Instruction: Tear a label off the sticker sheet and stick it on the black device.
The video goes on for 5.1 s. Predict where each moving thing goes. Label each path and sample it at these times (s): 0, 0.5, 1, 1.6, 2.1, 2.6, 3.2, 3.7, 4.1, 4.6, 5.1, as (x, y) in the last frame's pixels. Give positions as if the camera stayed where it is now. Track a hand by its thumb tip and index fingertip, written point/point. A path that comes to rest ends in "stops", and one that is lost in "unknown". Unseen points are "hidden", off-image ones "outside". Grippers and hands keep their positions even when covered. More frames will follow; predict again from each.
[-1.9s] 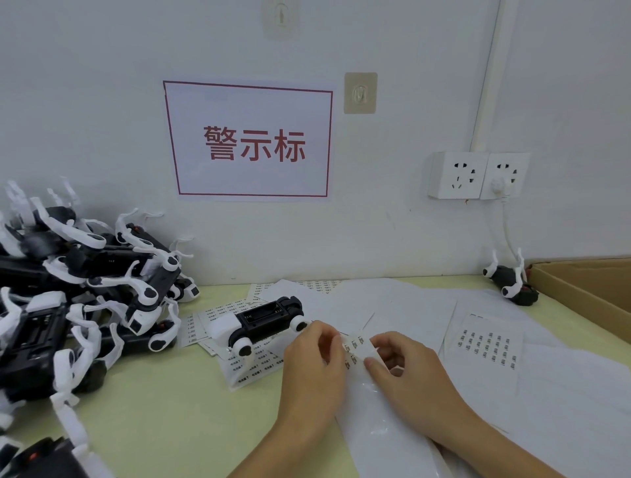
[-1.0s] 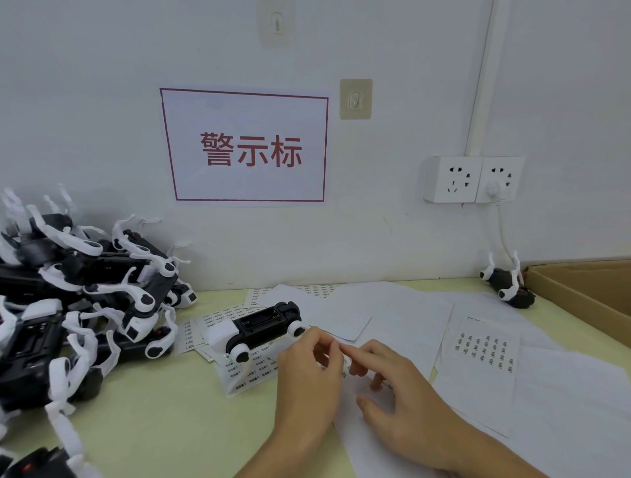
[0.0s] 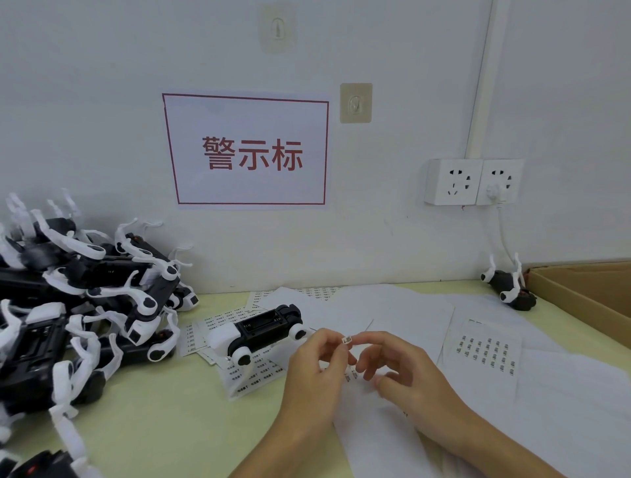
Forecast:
black toy robot dog with white legs: (261, 330) (261, 330) (261, 330) (261, 330) (261, 330) (261, 330) (261, 330) (294, 315) (338, 359) (329, 358) (328, 362)
small printed label: (346, 341) (357, 359) (363, 364) (358, 351) (362, 364) (367, 361) (374, 353) (376, 352) (379, 350) (369, 353) (382, 347)
left hand: (341, 344)/(354, 350) (348, 356)/(354, 369) (360, 356)/(364, 363) (359, 357)/(370, 366) (360, 367)/(363, 385) (355, 365)/(364, 376) (295, 336)/(295, 293) (313, 313)/(291, 279) (363, 350)/(345, 305) (352, 349)/(338, 306) (351, 357)/(342, 307)
right hand: (379, 382)/(347, 344) (369, 360)/(359, 357) (366, 369)/(366, 372) (374, 356)/(358, 351) (372, 363)/(363, 367) (373, 364)/(371, 372) (380, 356)/(378, 365) (382, 351)/(379, 362) (386, 349)/(382, 360) (375, 354)/(374, 359) (380, 339)/(381, 348)

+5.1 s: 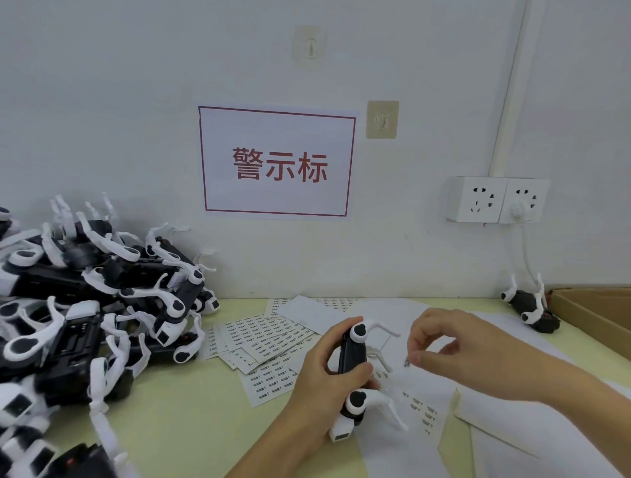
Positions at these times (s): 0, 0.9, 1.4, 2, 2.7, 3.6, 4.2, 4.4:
small printed label: (407, 363) (362, 352) (363, 355) (363, 352) hidden (355, 352) (352, 351) hidden
left hand: (374, 371)/(366, 320) (367, 376)/(371, 321) (368, 374)/(372, 322) (363, 356)/(369, 320) (368, 359)/(364, 313) (360, 363)/(360, 317) (355, 366)/(362, 327) (349, 363)/(361, 328)
right hand: (405, 355)/(407, 363) (360, 344)/(363, 354) (360, 344)/(362, 352) (363, 343)/(364, 355) (361, 343)/(362, 351) (377, 338)/(365, 335) (406, 380)/(366, 342) (409, 387)/(350, 341)

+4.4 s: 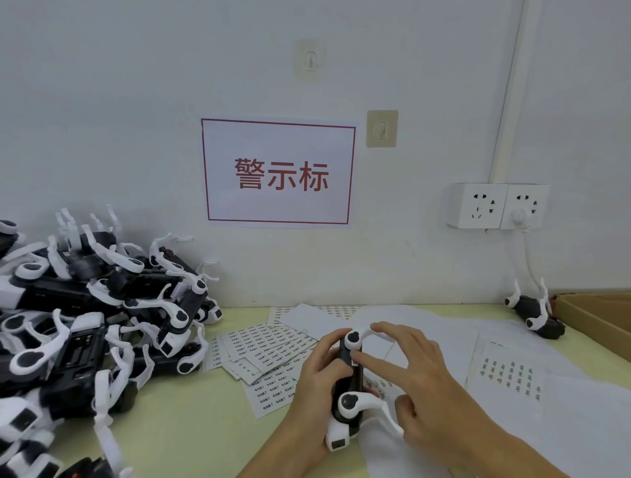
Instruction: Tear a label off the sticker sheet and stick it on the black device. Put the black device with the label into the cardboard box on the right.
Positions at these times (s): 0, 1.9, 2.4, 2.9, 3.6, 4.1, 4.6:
black toy robot dog with white legs: (348, 382) (372, 357) (367, 372) (519, 292) outside outside outside
small printed label: hidden (393, 347) (398, 379) (544, 290) hidden hidden hidden
left hand: (353, 372)/(364, 337) (350, 358)/(352, 350) unknown
right hand: (414, 397)/(353, 350) (409, 339)/(419, 342) (413, 359)/(400, 358) (560, 291)/(537, 304) outside outside unknown

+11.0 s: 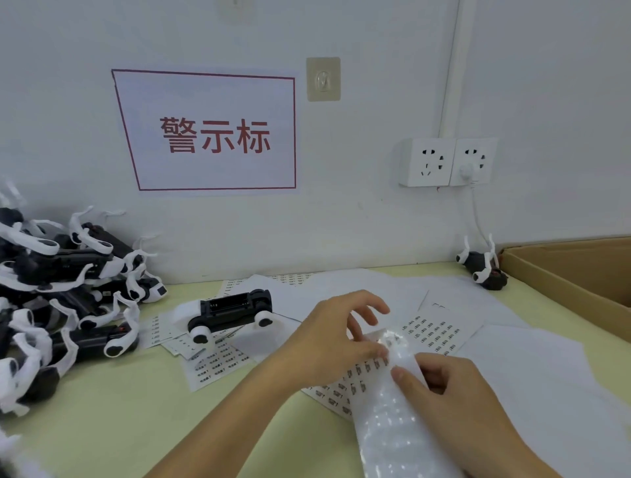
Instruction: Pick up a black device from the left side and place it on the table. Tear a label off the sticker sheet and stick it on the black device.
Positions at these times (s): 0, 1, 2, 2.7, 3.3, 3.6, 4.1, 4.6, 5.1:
glossy white sticker sheet: (397, 419) (294, 445) (290, 451) (298, 445) (306, 443) (303, 449) (301, 454) (294, 464) (294, 461)
small printed label: hidden (283, 368) (290, 372) (296, 372) (297, 370) (291, 376) (289, 382) (284, 375) (271, 367)
left hand: (388, 347)/(391, 312) (255, 361)/(244, 340) (271, 386)/(273, 372) (281, 381)/(282, 362) (283, 384)/(289, 377) (287, 382)/(294, 376) (285, 380)/(288, 382) (281, 375)/(284, 383) (267, 365)/(272, 381)
right hand: (392, 367)/(390, 391) (291, 379)/(276, 387) (302, 390)/(288, 381) (305, 386)/(290, 374) (292, 383)/(288, 372) (300, 391)/(286, 384) (301, 384)/(302, 409) (295, 387)/(303, 413) (306, 386)/(314, 343)

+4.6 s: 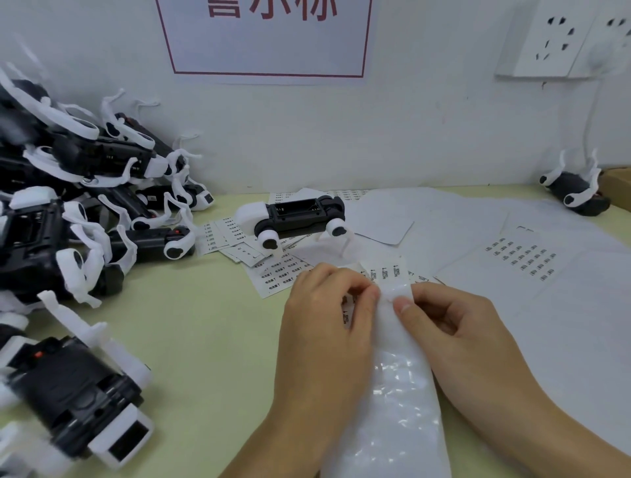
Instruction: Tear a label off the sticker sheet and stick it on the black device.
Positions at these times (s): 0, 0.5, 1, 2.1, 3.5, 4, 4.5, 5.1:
black toy robot dog with white legs: (297, 218) (297, 218) (297, 218) (297, 218) (297, 218) (300, 205) (357, 271) (360, 279)
small printed label: (377, 286) (361, 277) (366, 283) (383, 279) (403, 291) (401, 290) (427, 275) (393, 262)
left hand: (372, 286)/(378, 295) (354, 274)/(366, 291) (360, 278)/(369, 281) (390, 289)/(389, 290) (353, 264)/(359, 244) (302, 211)/(298, 192) (398, 276)/(365, 224) (391, 286)/(363, 214)
right hand: (393, 299)/(395, 326) (401, 299)/(414, 253) (395, 307)/(388, 300) (395, 299)/(378, 282) (403, 293)/(404, 308) (402, 296)/(404, 307) (427, 275)/(426, 293) (398, 261)/(401, 275)

